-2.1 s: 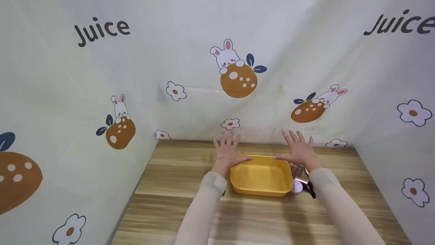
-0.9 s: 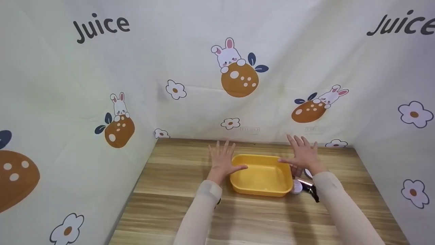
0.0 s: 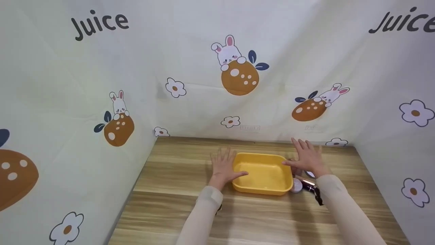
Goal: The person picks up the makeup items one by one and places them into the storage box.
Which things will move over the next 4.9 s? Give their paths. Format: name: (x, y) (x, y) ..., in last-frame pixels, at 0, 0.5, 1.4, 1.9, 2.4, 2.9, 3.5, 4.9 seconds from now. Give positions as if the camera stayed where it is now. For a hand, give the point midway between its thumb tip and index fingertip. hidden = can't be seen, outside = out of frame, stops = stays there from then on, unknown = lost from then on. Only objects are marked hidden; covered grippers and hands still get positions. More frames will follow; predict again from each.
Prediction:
right hand: (285, 153) (286, 157) (287, 164) (289, 170) (289, 175) (292, 178) (292, 185) (289, 185)

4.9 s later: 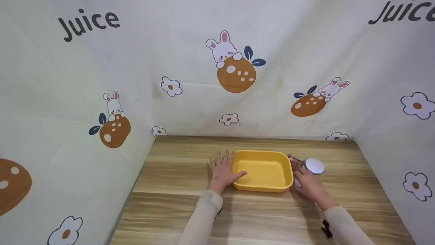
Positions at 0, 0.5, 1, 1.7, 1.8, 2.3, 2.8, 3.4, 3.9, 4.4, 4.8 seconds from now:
small white cosmetic jar: (298, 182) (297, 182) (300, 178) (298, 165) (296, 162) (280, 157) (268, 156) (257, 157) (249, 160) (245, 163) (240, 165)
right hand: (290, 182) (290, 182) (295, 180) (294, 166) (291, 164) (276, 159) (264, 158) (253, 160) (245, 163) (240, 167) (237, 167)

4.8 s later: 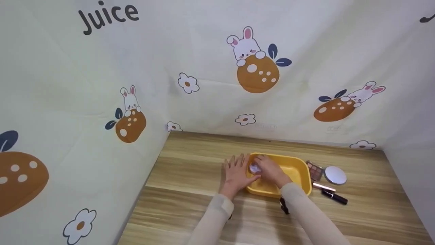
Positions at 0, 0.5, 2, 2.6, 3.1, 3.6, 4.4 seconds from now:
right hand: (251, 170) (252, 172) (262, 167) (268, 165) (278, 161) (288, 159) (303, 159)

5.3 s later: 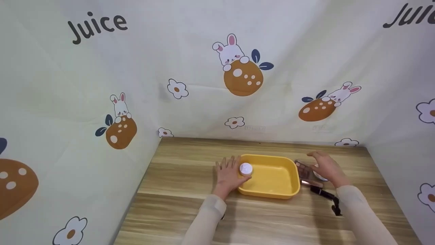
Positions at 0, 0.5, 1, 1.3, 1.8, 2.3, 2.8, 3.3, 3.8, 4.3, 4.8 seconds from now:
round silver compact mirror: (322, 174) (322, 174) (321, 172) (321, 171) (321, 171) (321, 171) (320, 169) (319, 166) (314, 161) (307, 158) (300, 156)
right hand: (306, 162) (312, 168) (314, 170) (315, 171) (316, 173) (317, 174) (317, 172) (315, 168) (311, 164) (304, 160) (297, 158)

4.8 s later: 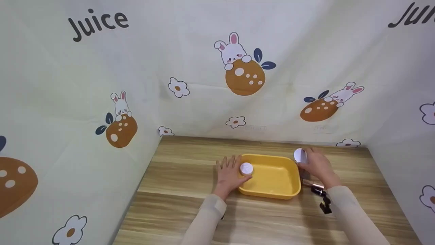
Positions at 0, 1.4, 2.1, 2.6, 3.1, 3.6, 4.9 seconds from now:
round silver compact mirror: (301, 157) (280, 162) (267, 166) (263, 169) (261, 172) stops
right hand: (298, 158) (277, 164) (263, 169) (259, 172) (257, 173) (257, 176) (264, 171)

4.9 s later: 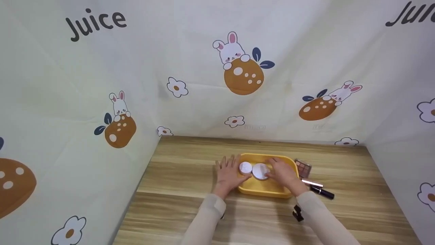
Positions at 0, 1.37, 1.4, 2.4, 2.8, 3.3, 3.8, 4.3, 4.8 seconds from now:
black cosmetic tube: (322, 193) hidden hidden (321, 193) (320, 194) (319, 196) (320, 192) (318, 187) (308, 184)
right hand: (263, 170) (302, 176) (303, 177) (317, 195) (318, 198) (318, 201) (320, 197) (317, 193) (308, 189)

